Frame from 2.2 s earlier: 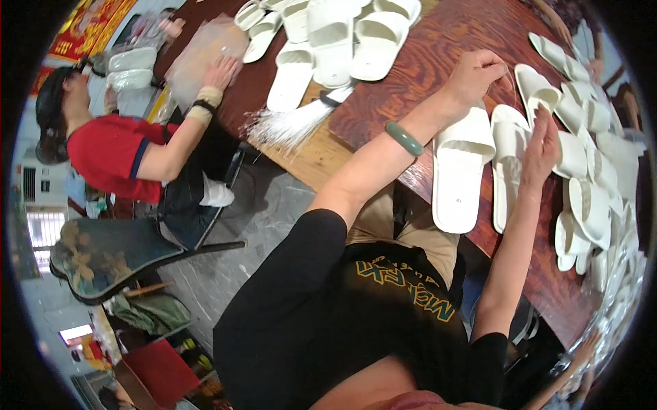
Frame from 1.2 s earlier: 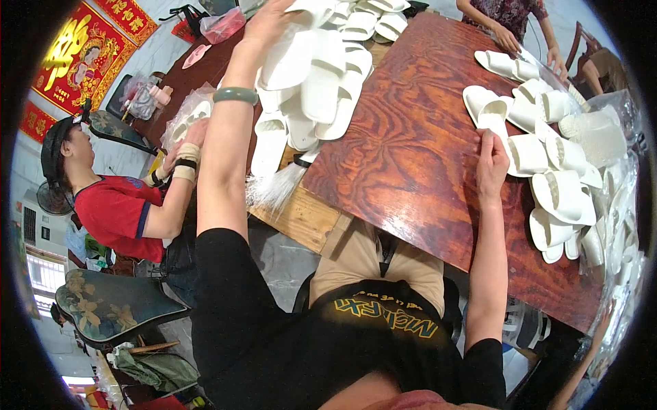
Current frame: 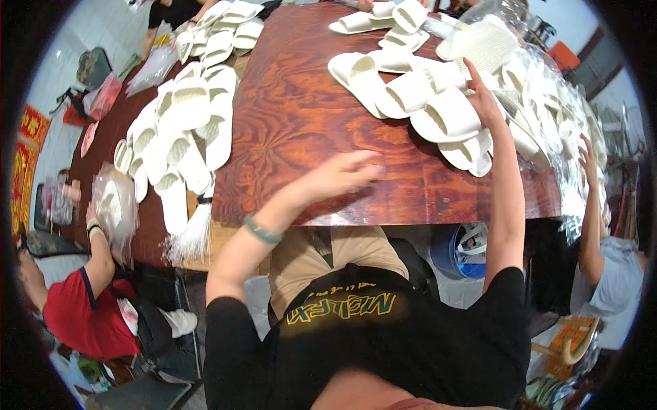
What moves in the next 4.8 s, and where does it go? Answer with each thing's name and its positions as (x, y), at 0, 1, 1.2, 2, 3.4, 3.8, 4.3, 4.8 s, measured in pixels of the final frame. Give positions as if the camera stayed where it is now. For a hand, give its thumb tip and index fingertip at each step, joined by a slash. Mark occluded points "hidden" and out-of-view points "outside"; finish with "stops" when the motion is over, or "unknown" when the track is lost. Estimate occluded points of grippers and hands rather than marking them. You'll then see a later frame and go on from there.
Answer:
white slide slipper: (448, 116) (354, 190) (331, 193) (318, 187) stops
white slide slipper: hidden (409, 180) (379, 169) (366, 161) stops
thin clear plastic tie: hidden hidden hidden (166, 257) (272, 292) (303, 289) (295, 198) (292, 137)
left hand: (377, 166)/(380, 164) (367, 208)/(346, 165) (329, 193)/(327, 157) (159, 264)/(167, 261) (307, 343)/(310, 342) (250, 287)/(260, 286) (280, 157)/(278, 149) (290, 141)/(290, 142)
right hand: (455, 93)/(462, 66) (396, 219)/(409, 184) (377, 199)/(380, 168) (408, 187)/(402, 181) (281, 284)/(271, 285) (359, 288)/(348, 278) (397, 222)/(397, 219) (376, 212)/(379, 213)

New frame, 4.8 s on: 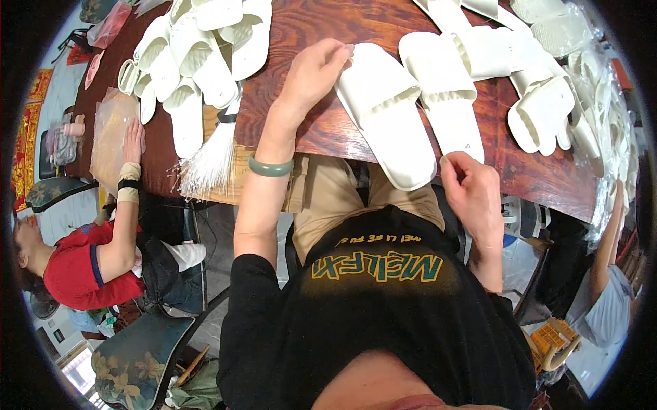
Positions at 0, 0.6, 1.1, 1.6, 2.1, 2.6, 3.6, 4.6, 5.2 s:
thin clear plastic tie: (352, 49) (346, 43) (337, 58) (375, 33) (388, 31) (433, 47) (431, 49) (411, 31) (402, 13)
left hand: (350, 52)/(347, 55) (345, 47)/(335, 64) (324, 28)/(333, 28) (373, 34)/(357, 43) (392, 27)/(396, 27) (434, 51)/(432, 57) (431, 52)/(431, 58) (415, 25)/(416, 31) outside/(407, 3)
right hand: (450, 163)/(450, 164) (398, 112)/(402, 120) (409, 125)/(403, 119) (402, 115)/(395, 116) (463, 176)/(460, 157) (445, 173)/(442, 155) (447, 187)/(438, 165) (448, 113)/(441, 99) (415, 28)/(413, 19)

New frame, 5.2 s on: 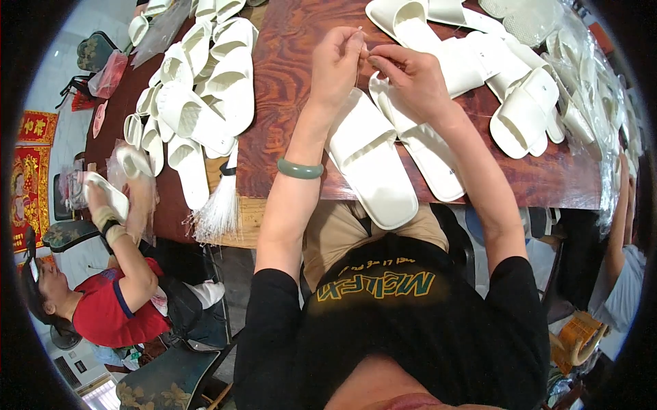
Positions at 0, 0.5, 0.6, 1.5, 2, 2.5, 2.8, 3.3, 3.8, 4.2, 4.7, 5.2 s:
thin clear plastic tie: (364, 49) (381, 41) (384, 42) (381, 47) (383, 50) (384, 52) (383, 52) (386, 53) (385, 53) (383, 54) (390, 51) (314, 67)
left hand: (362, 35)/(368, 37) (372, 41)/(379, 41) (374, 44)/(380, 39) (375, 50)/(380, 43) (378, 55)/(382, 47) (380, 53)/(384, 49) (380, 49)/(382, 50) (379, 51)/(383, 52) (381, 51)/(385, 52) (381, 52)/(384, 50) (384, 53)/(387, 51) (287, 26)/(293, 26)
right hand: (378, 62)/(376, 52) (392, 52)/(389, 48) (393, 53)/(391, 49) (392, 57)/(389, 52) (392, 58)/(389, 55) (394, 57)/(390, 55) (390, 57)/(388, 55) (393, 56)/(391, 53) (393, 57)/(391, 54) (393, 58)/(390, 55) (396, 57)/(393, 53) (392, 52)/(386, 52)

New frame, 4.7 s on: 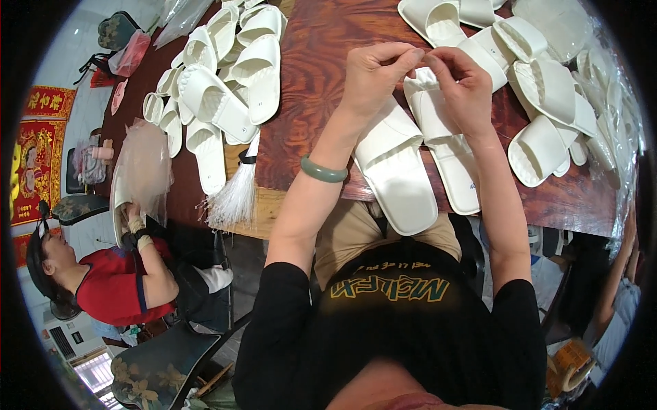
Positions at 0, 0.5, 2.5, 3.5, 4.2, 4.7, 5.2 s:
white slide slipper: (394, 167) (394, 167) (189, 58) (188, 65) stops
white slide slipper: (443, 141) (443, 141) (229, 52) (233, 55) stops
white slide slipper: (549, 92) (549, 92) (549, 92) (549, 92) (538, 98) (535, 85) (362, 147)
white slide slipper: hidden hidden hidden hidden hidden (552, 145) (405, 85)
thin clear plastic tie: (425, 54) (346, 63) hidden hidden hidden hidden hidden
left hand: (419, 55)/(422, 54) (320, 18)/(326, 18) (212, 55)/(205, 60) (233, 166)/(235, 157) (523, 166)/(516, 171) (532, 158)/(516, 123) (314, 180)/(349, 158)
right hand: (430, 60)/(428, 56) (427, 55)/(420, 54) (405, 91)/(405, 87) (525, 39)/(523, 36) (553, 92)/(542, 61) (549, 80)/(546, 66) (407, 119)/(406, 101)

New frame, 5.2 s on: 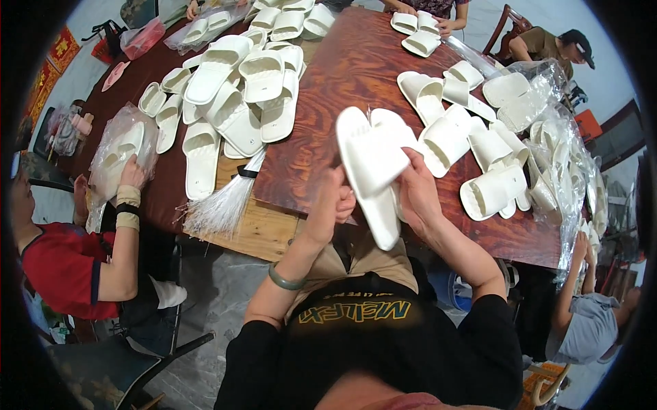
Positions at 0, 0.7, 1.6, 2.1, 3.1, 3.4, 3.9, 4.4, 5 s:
white slide slipper: (368, 174) (344, 163) (347, 168) stops
white slide slipper: (398, 138) (393, 160) stops
thin clear plastic tie: hidden hidden (374, 184) (353, 195) (372, 124) (376, 108) (392, 161) (410, 240) (264, 196)
left hand: (329, 190)/(361, 178) (333, 163)/(310, 138) (366, 220)/(360, 221) (351, 182)/(351, 194) (331, 132)/(320, 140) (358, 101)/(342, 106) (364, 100)/(359, 96) (360, 95)/(357, 93) (301, 129)/(297, 130)
right hand: (396, 163)/(395, 151) (396, 170)/(395, 151) (387, 158)/(385, 159) (363, 201)/(359, 198) (356, 171)/(343, 176) (353, 163)/(341, 168) (365, 166)/(357, 170) (397, 194)/(393, 202) (272, 183)/(257, 182)

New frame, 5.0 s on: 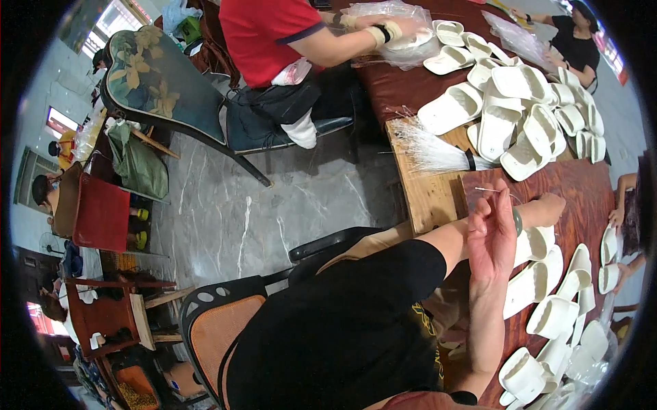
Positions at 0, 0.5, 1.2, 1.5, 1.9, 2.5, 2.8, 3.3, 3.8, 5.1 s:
white slide slipper: (534, 281) (534, 281) (528, 290) (530, 292) (533, 290) (536, 287) (527, 288) (525, 287) (530, 288) (520, 282)
thin clear plastic tie: (493, 191) (495, 282) (521, 284) (529, 284) (539, 284) (520, 274) hidden hidden hidden (555, 237)
left hand: (524, 188)/(520, 185) (557, 205)/(553, 201) (561, 257)/(558, 251) (559, 263)/(561, 263) (535, 282)/(533, 278) (566, 259)/(559, 258) (554, 265)/(546, 259) (554, 269)/(545, 269) (557, 255)/(553, 253) (552, 237)/(559, 231)
right hand: (509, 193)/(499, 179) (503, 284)/(502, 276) (524, 294)/(528, 293) (525, 294)/(533, 289) (534, 296)/(546, 290) (515, 298)/(525, 292) (524, 294)/(533, 289) (527, 290)/(533, 288) (525, 283)/(534, 288) (560, 242)/(556, 239)

